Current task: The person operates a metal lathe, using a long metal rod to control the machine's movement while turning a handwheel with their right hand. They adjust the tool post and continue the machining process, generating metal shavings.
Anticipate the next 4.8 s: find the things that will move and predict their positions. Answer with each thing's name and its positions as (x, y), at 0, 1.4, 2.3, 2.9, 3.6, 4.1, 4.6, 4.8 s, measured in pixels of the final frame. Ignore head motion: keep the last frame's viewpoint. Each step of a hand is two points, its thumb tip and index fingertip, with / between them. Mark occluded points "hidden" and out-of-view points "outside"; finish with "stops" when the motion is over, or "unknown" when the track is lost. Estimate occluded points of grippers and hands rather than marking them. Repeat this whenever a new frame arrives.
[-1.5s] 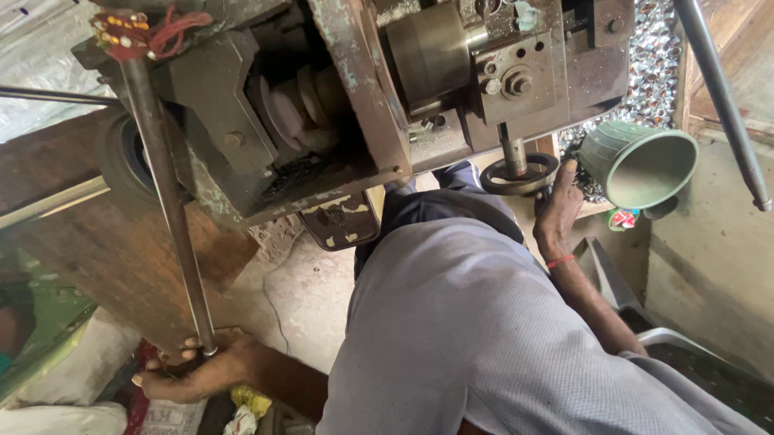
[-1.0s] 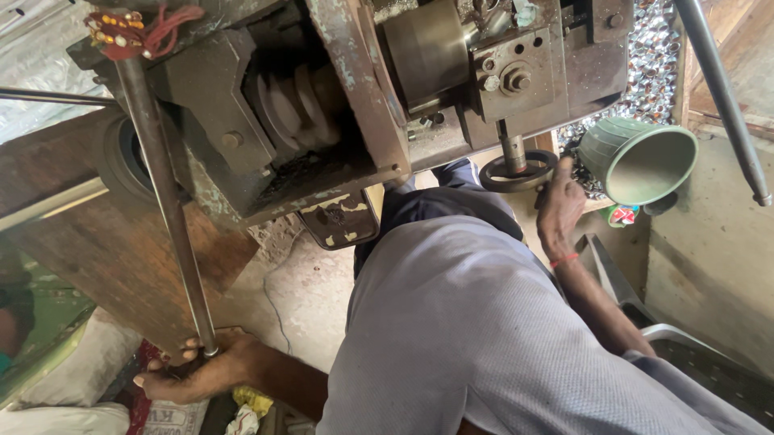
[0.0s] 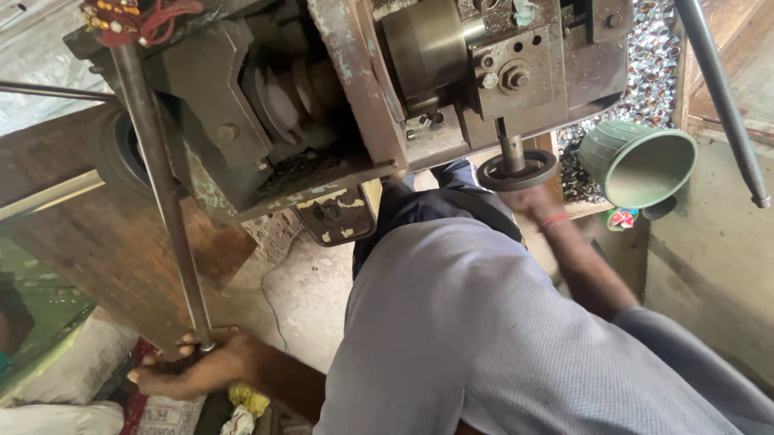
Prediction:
left hand: (131, 375)/(154, 356) (190, 343)/(143, 368) (188, 331)/(136, 367) (126, 379)/(145, 354) (129, 377)/(153, 355) (157, 362)/(149, 353) (190, 346)/(141, 373) (130, 385)/(148, 360)
right hand: (497, 183)/(486, 168) (547, 173)/(525, 201) (508, 185)/(512, 175) (489, 191)/(490, 200) (578, 160)/(545, 187) (507, 180)/(506, 173) (525, 189)/(510, 179) (487, 200)/(477, 191)

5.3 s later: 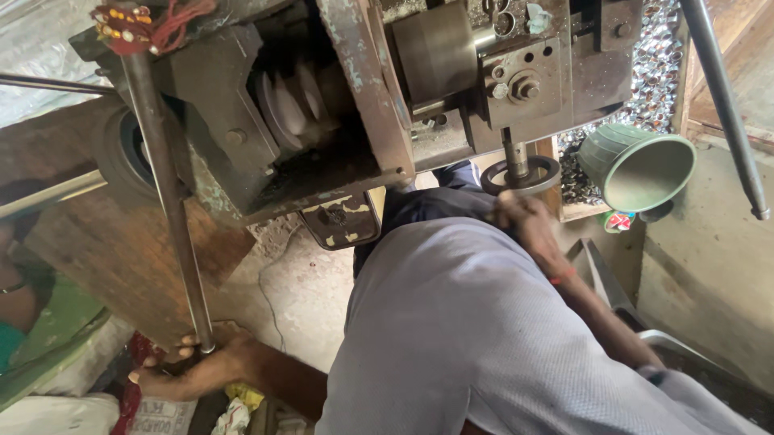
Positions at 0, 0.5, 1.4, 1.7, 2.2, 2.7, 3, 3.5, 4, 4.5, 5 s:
left hand: (136, 379)/(154, 357) (134, 379)/(152, 356) (132, 378)/(149, 358) (140, 379)/(162, 355) (129, 385)/(146, 356) (131, 379)/(151, 359) (128, 382)/(146, 360) (192, 344)/(153, 367) (191, 335)/(143, 377) (125, 384)/(149, 364) (129, 385)/(145, 361)
right hand: (506, 197)/(500, 206) (575, 165)/(550, 200) (504, 219)/(500, 217) (518, 188)/(513, 177) (496, 184)/(498, 180) (577, 162)/(542, 185) (581, 161)/(548, 187) (526, 177)/(523, 173) (525, 185)/(523, 170) (500, 179)/(506, 175) (572, 167)/(539, 192)

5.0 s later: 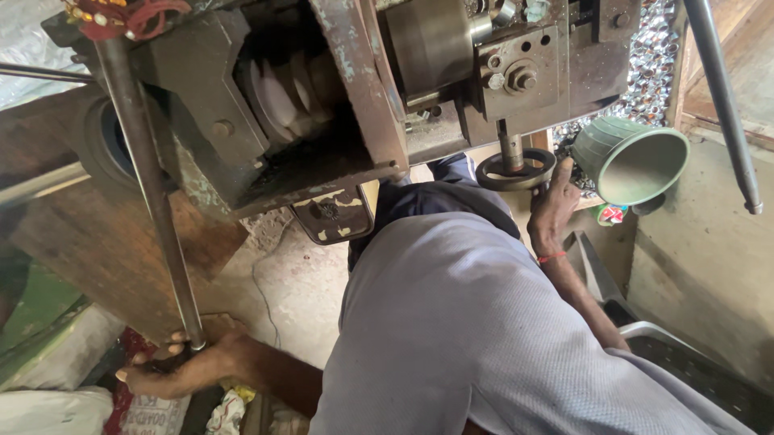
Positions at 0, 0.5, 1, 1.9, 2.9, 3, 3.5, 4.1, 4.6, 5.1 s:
right hand: (571, 161)/(537, 187) (544, 175)/(527, 198) (529, 193)/(522, 198) (495, 175)/(495, 178) (511, 183)/(503, 197) (478, 189)/(481, 190) (478, 195)/(484, 191) (537, 177)/(526, 173) (560, 164)/(531, 185) (572, 158)/(540, 184)

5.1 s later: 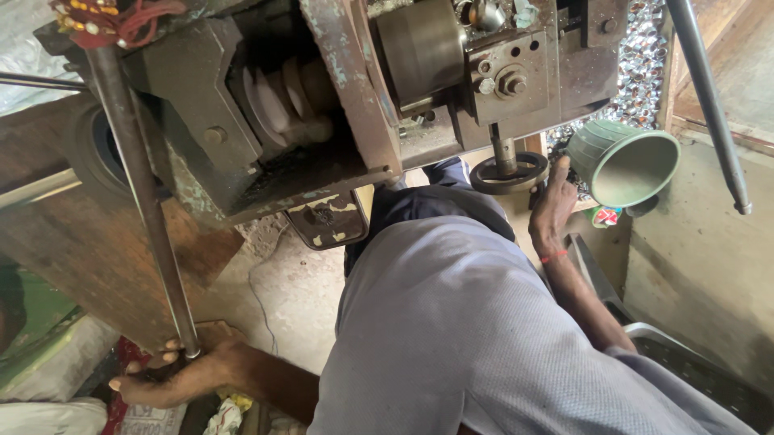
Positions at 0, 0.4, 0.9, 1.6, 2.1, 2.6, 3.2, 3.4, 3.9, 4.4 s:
left hand: (115, 382)/(136, 360) (110, 384)/(136, 363) (118, 387)/(144, 359) (110, 385)/(135, 361) (112, 387)/(136, 368) (109, 386)/(136, 366) (159, 354)/(130, 367) (115, 384)/(140, 359) stops
right hand: (565, 158)/(534, 185) (499, 172)/(502, 166) (504, 181)/(501, 171) (483, 195)/(482, 204) (566, 160)/(541, 195) (482, 189)/(489, 189) (511, 179)/(505, 169) (478, 193)/(478, 182) (482, 197)/(480, 205) (567, 166)/(534, 188)

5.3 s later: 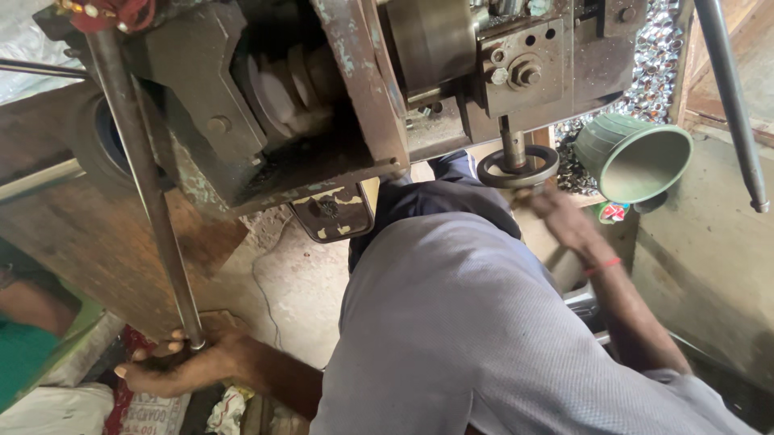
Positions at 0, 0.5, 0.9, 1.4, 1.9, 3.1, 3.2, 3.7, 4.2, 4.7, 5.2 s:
right hand: (540, 186)/(515, 192) (484, 182)/(477, 175) (493, 174)/(498, 170) (575, 153)/(542, 183) (547, 169)/(528, 191) (532, 184)/(525, 169) (523, 162)/(519, 154) (568, 156)/(534, 174) (552, 166)/(525, 188) (525, 192)/(520, 195) (504, 185)/(493, 182)

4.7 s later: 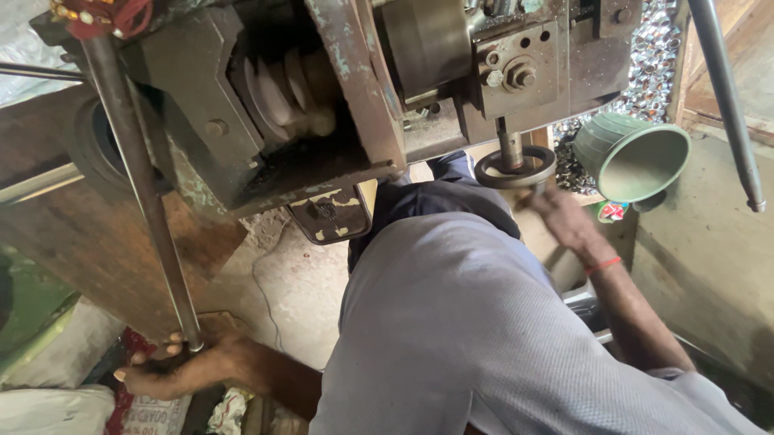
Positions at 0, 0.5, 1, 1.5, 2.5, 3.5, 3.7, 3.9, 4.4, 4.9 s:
right hand: (525, 194)/(520, 197) (505, 187)/(494, 184) (485, 187)/(485, 199) (577, 157)/(537, 176) (501, 203)/(496, 208) (513, 177)/(506, 197) (563, 160)/(528, 172) (577, 156)/(541, 178) (493, 187)/(498, 195) (485, 198)/(485, 200)

